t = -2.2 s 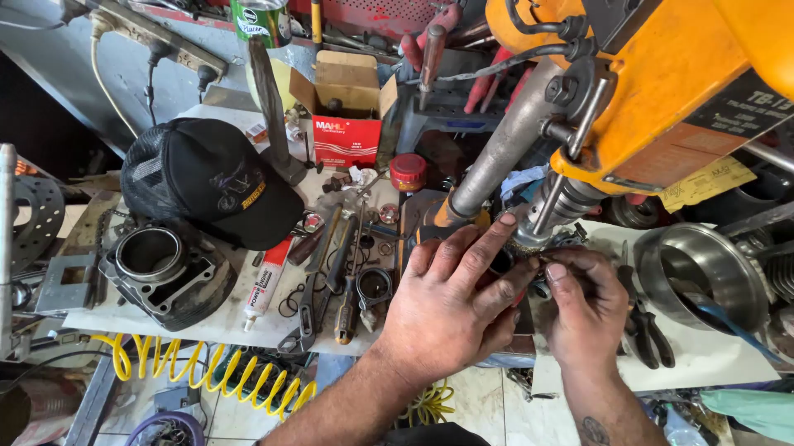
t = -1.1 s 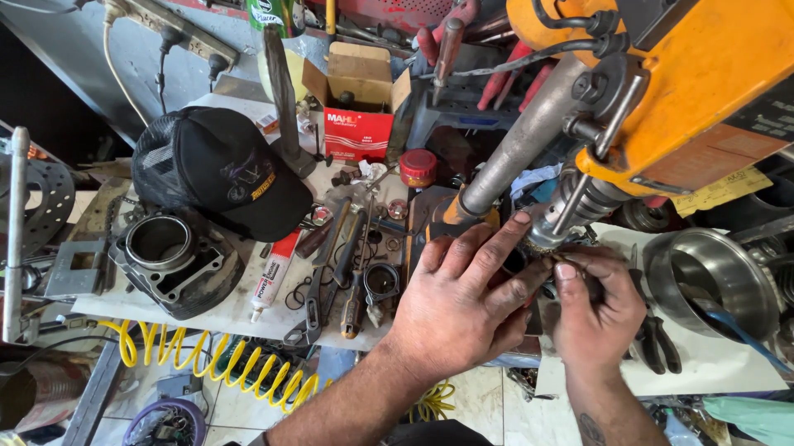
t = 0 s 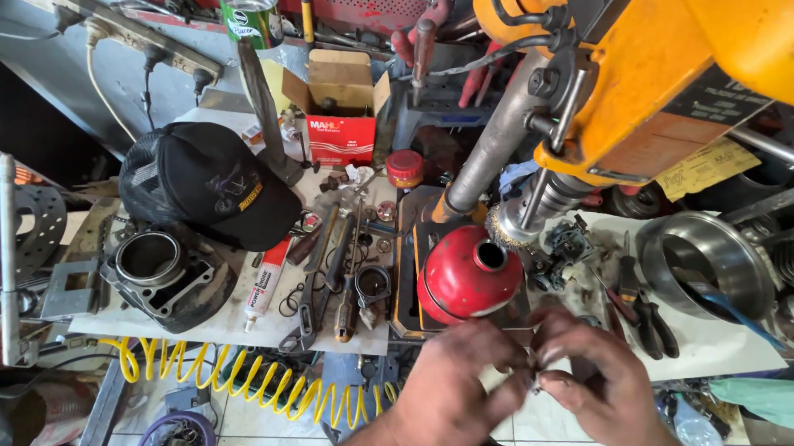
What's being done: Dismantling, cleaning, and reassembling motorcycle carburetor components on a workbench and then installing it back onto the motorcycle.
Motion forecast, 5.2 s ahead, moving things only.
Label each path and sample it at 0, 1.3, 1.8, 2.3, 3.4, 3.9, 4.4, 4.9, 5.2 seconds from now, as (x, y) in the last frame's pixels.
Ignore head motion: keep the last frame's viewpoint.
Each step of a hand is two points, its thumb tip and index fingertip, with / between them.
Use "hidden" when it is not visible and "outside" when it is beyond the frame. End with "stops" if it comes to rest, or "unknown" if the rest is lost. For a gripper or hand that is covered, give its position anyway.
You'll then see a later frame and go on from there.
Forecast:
small brass jet tube: (535, 369) (521, 261) (521, 260) (530, 262) stops
left hand: (518, 385)/(516, 365) (533, 347)/(535, 287) (532, 343)/(536, 286) (533, 345)/(539, 286) (533, 345)/(539, 286) (531, 346)/(541, 287) (530, 346)/(540, 287) (536, 346)/(541, 281) (526, 327)/(549, 267)
right hand: (542, 381)/(548, 359) (533, 271)/(532, 266) (534, 271)/(532, 264) (544, 273)/(543, 265) (539, 273)/(538, 267) (539, 274)/(536, 268) (539, 274)/(536, 269) (545, 271)/(547, 263) (539, 279)/(550, 265)

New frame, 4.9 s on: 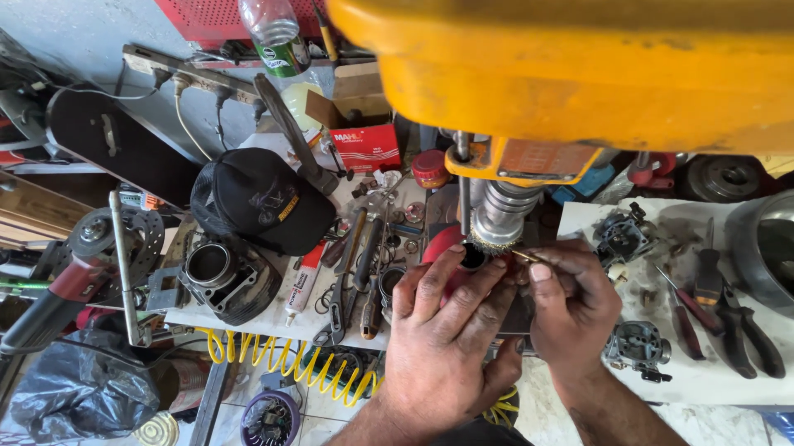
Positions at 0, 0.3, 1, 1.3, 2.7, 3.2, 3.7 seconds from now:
left hand: (510, 348)/(508, 280) (498, 328)/(512, 265) (494, 339)/(505, 273) (490, 341)/(504, 272) (494, 334)/(496, 254) (486, 332)/(496, 259) (492, 317)/(495, 258)
right hand: (539, 267)/(541, 259) (529, 276)/(540, 262) (532, 271)/(538, 262) (551, 270)/(540, 268) (518, 281)/(542, 263) (531, 268)/(539, 270) (522, 275)/(533, 271)

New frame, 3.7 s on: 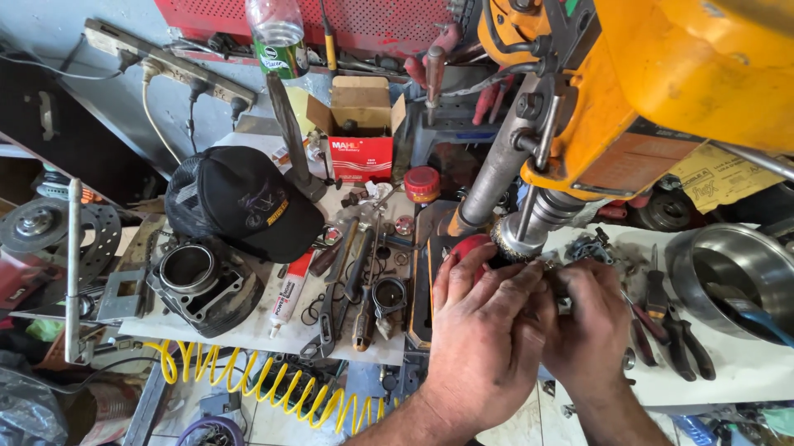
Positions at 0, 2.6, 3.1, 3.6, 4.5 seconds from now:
right hand: (541, 283)/(552, 280) outside outside outside outside

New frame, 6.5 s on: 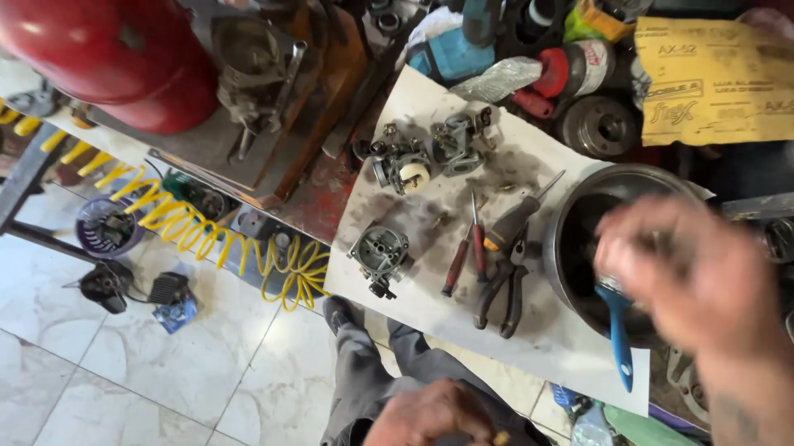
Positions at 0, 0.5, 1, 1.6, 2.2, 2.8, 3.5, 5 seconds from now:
small brass jet tube: (501, 439) (459, 403) (446, 409) (434, 409) (439, 345) outside outside outside
left hand: (476, 429)/(477, 431) (453, 413)/(442, 409) (439, 419)/(430, 421) (426, 427)/(424, 424) (424, 362)/(438, 364) outside outside outside
right hand: (620, 260)/(612, 246) (523, 202)/(524, 168) (513, 195)/(520, 175) (503, 218)/(495, 185) (501, 330)/(495, 311) outside outside outside

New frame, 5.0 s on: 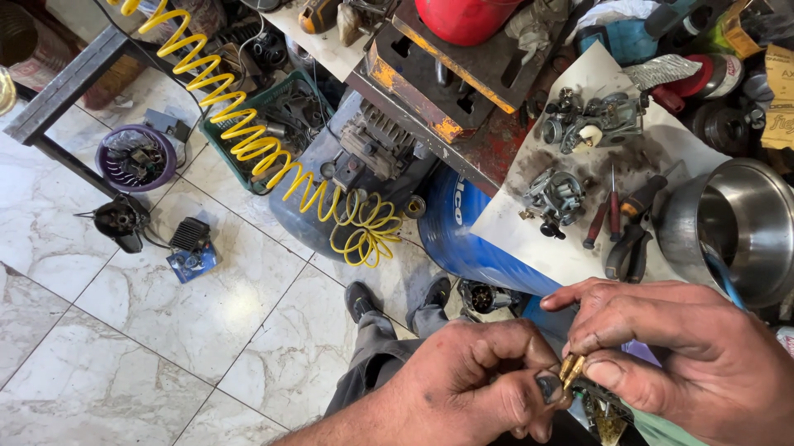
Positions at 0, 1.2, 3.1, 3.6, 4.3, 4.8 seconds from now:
small brass jet tube: (566, 368) (532, 330) hidden hidden (657, 326) (584, 184)
second small brass jet tube: (576, 370) (525, 327) hidden hidden hidden hidden
left hand: (526, 396)/(537, 405) (524, 329)/(522, 347) (625, 189)/(615, 186) (683, 206)/(666, 183) (624, 324)/(613, 331) (562, 219)/(552, 149)
right hand: (590, 375)/(580, 363) (676, 147)/(675, 135) unknown

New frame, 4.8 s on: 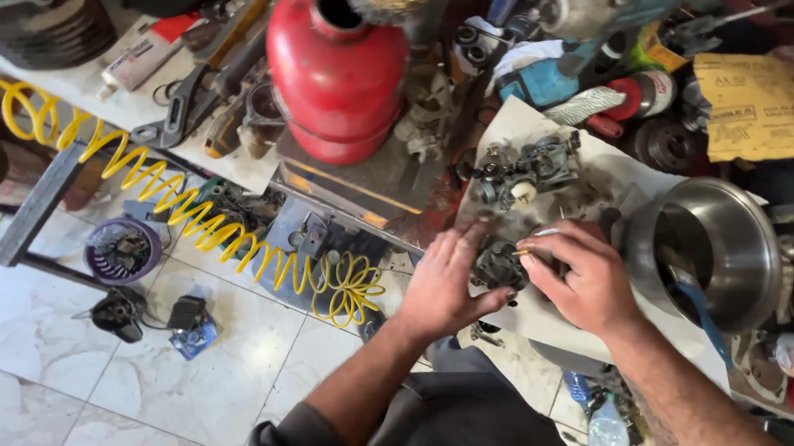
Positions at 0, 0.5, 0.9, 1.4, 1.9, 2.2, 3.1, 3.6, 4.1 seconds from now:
left hand: (509, 292)/(484, 224) (506, 290)/(487, 233) (505, 289)/(488, 233) (506, 288)/(486, 235) (511, 287)/(486, 238) (513, 288)/(489, 237) (528, 299)/(499, 230) stops
right hand: (530, 261)/(528, 247) (517, 259)/(515, 246) (523, 264)/(522, 238) (518, 257)/(519, 241) (515, 259)/(520, 241) (515, 255)/(525, 242) (547, 275)/(550, 254) (545, 269)/(552, 257) (541, 269)/(553, 263)

